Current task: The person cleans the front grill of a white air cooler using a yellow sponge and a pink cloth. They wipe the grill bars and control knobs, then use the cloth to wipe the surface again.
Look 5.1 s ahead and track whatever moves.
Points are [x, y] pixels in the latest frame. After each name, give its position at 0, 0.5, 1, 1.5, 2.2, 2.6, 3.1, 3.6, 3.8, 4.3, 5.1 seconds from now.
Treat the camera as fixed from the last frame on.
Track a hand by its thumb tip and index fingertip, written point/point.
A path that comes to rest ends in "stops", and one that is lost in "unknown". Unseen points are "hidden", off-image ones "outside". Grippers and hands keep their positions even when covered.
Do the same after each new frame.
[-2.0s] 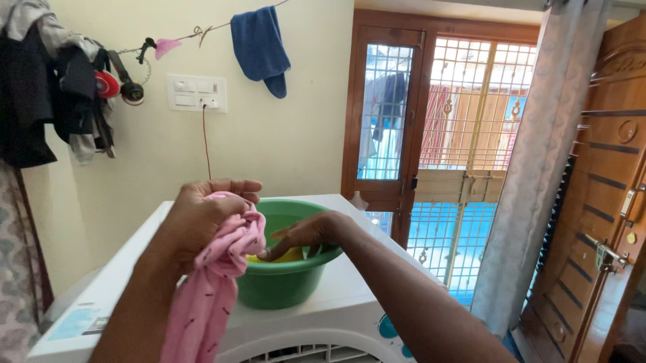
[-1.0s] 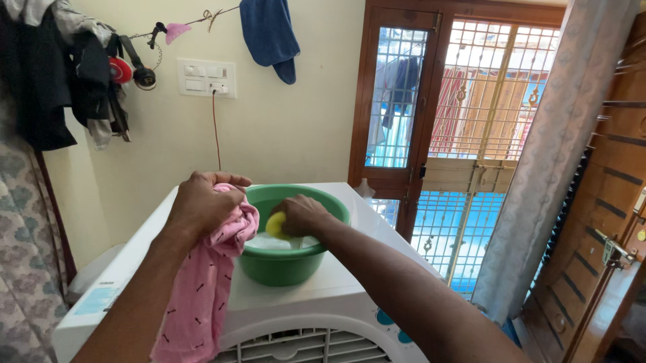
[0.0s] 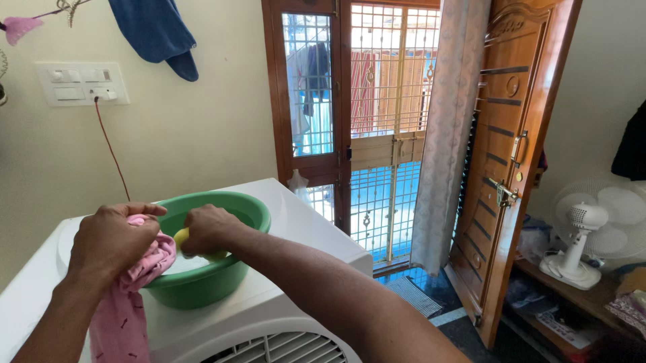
yellow sponge: [185, 239] [193, 221] [190, 214] [211, 201] [334, 254] outside outside [328, 362] outside outside outside
pink patterned cloth: [126, 287] [101, 294] [116, 295] [185, 313] [271, 350] outside outside outside outside outside outside
left hand: [149, 226]/[160, 219] [118, 211]/[128, 202] [128, 209]/[140, 198] [192, 249]/[200, 235] [275, 325]/[275, 311] outside/[284, 348] outside outside outside outside outside
right hand: [189, 255]/[188, 235] [181, 243]/[197, 224] [193, 227]/[199, 219] [206, 213]/[204, 194] [337, 262]/[337, 234] outside/[365, 358] outside outside/[335, 362] outside outside outside

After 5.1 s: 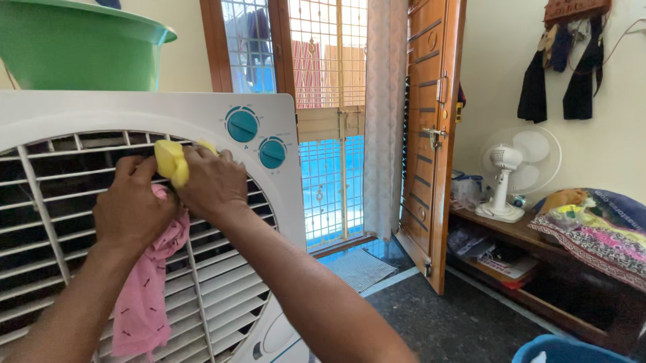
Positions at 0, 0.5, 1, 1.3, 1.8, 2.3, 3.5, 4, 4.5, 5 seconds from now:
yellow sponge: [176, 161] [177, 144] [209, 178] [215, 168] [196, 171] [195, 191] [215, 203] [193, 205] [219, 200] [215, 207]
pink patterned cloth: [148, 274] [155, 273] [146, 281] [143, 282] [145, 281] [143, 284] [145, 284] [154, 281] [145, 283] [153, 291]
left hand: [165, 192]/[157, 160] [169, 194]/[161, 160] [169, 194]/[158, 158] [169, 192]/[160, 155] [162, 191]/[157, 153] [173, 198]/[160, 158] [167, 198]/[162, 158] [167, 198]/[166, 158] [174, 203]/[163, 160] [184, 214]/[163, 158]
right hand: [189, 178]/[192, 151] [187, 162]/[190, 155] [215, 212]/[203, 167] [223, 181]/[223, 169] [208, 177]/[196, 159] [191, 212]/[189, 183] [211, 223]/[212, 204] [198, 217]/[209, 205] [222, 207]/[228, 198] [226, 216]/[225, 195]

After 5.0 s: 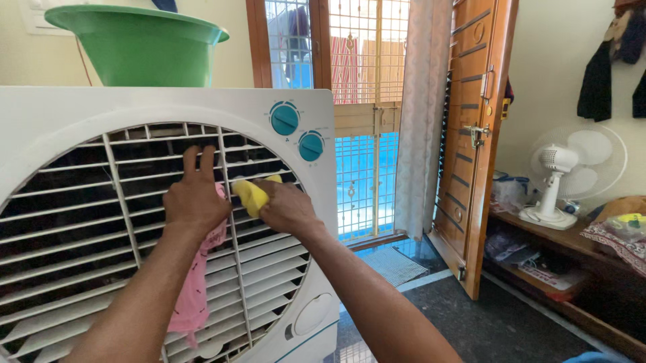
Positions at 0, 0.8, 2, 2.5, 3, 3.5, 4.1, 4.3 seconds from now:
yellow sponge: [252, 195] [267, 200] [244, 208] [288, 204] [264, 215] [241, 170] [251, 168] [259, 165]
left hand: [226, 200]/[209, 147] [233, 210]/[211, 148] [236, 212]/[213, 150] [230, 214]/[209, 149] [230, 212]/[208, 148] [231, 207]/[211, 147] [229, 206]/[213, 148] [234, 211]/[211, 150]
right hand: [262, 204]/[261, 185] [264, 212]/[269, 198] [243, 220]/[252, 206] [288, 215]/[292, 198] [268, 227]/[273, 201] [235, 196]/[238, 158] [251, 188]/[248, 151] [256, 180]/[257, 145]

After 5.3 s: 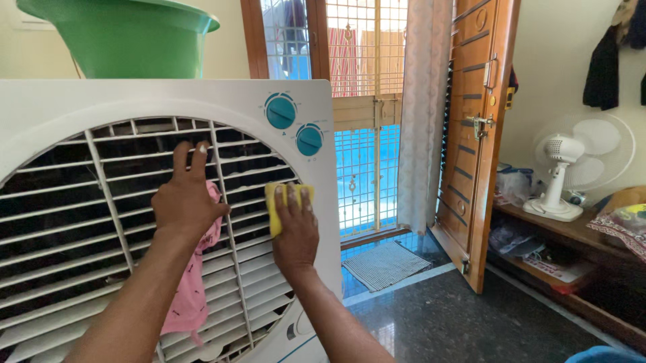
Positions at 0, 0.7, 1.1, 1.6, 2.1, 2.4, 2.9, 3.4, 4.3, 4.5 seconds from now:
yellow sponge: [284, 205] [281, 222] [258, 236] [284, 233] [295, 242] [271, 263] [281, 264] [288, 259] [255, 280] [274, 271]
pink patterned cloth: [193, 270] [204, 289] [206, 302] [209, 309] [209, 316] [206, 320] [227, 333] [224, 337] [212, 343] [214, 343]
left hand: [228, 212]/[203, 146] [235, 221]/[203, 160] [242, 248]/[212, 189] [242, 251]/[209, 200] [233, 258]/[207, 196] [237, 266]/[207, 196] [250, 275]/[220, 224] [247, 277]/[218, 231] [243, 283]/[218, 230] [241, 284]/[218, 232]
right hand: [281, 220]/[279, 186] [286, 239]/[277, 205] [267, 258]/[255, 221] [284, 252]/[284, 216] [292, 261]/[300, 226] [273, 287]/[272, 247] [279, 289]/[283, 249] [282, 280]/[292, 244] [257, 304]/[257, 263] [261, 300]/[285, 258]

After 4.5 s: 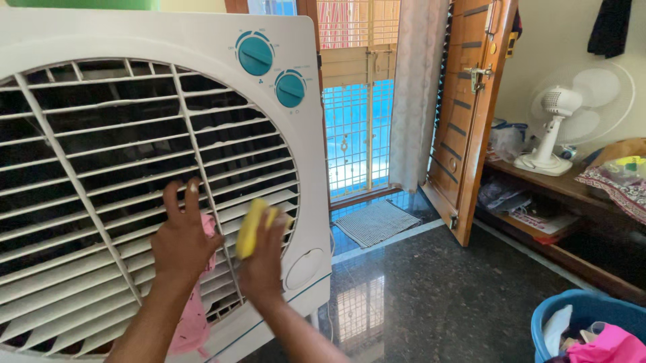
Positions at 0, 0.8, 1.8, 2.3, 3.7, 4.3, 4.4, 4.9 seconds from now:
yellow sponge: [257, 225] [266, 230] [271, 246] [277, 247] [255, 252] [280, 245] [284, 253] [265, 253]
pink patterned cloth: [196, 294] [199, 297] [198, 312] [203, 311] [209, 317] [207, 332] [205, 339] [209, 343]
left hand: [222, 237]/[195, 183] [227, 238]/[197, 183] [216, 245]/[193, 184] [216, 248]/[193, 182] [214, 251]/[195, 192] [222, 263]/[205, 210] stops
right hand: [245, 254]/[269, 213] [254, 247]/[283, 216] [266, 264]/[286, 231] [286, 271]/[274, 237] [264, 260]/[252, 240] [286, 267]/[279, 235] [292, 273]/[282, 239] [265, 261]/[264, 246]

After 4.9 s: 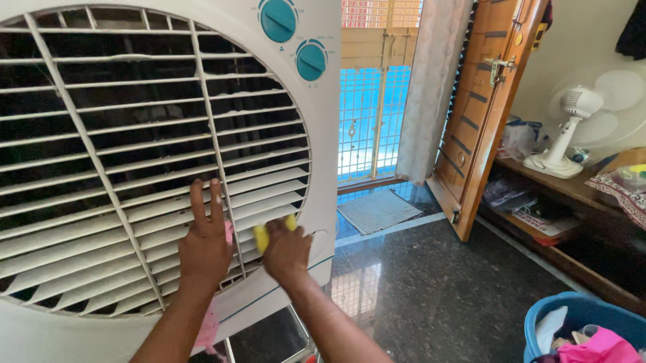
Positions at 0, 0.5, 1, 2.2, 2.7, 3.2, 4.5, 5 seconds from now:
yellow sponge: [270, 234] [276, 237] [261, 253] [288, 254] [258, 262] [263, 259] stops
right hand: [270, 242]/[269, 226] [282, 253]/[276, 228] [276, 266]/[263, 245] [289, 273]/[288, 247] [258, 282]/[258, 268] [263, 268]/[267, 258] [259, 265]/[263, 259] [269, 270]/[265, 258]

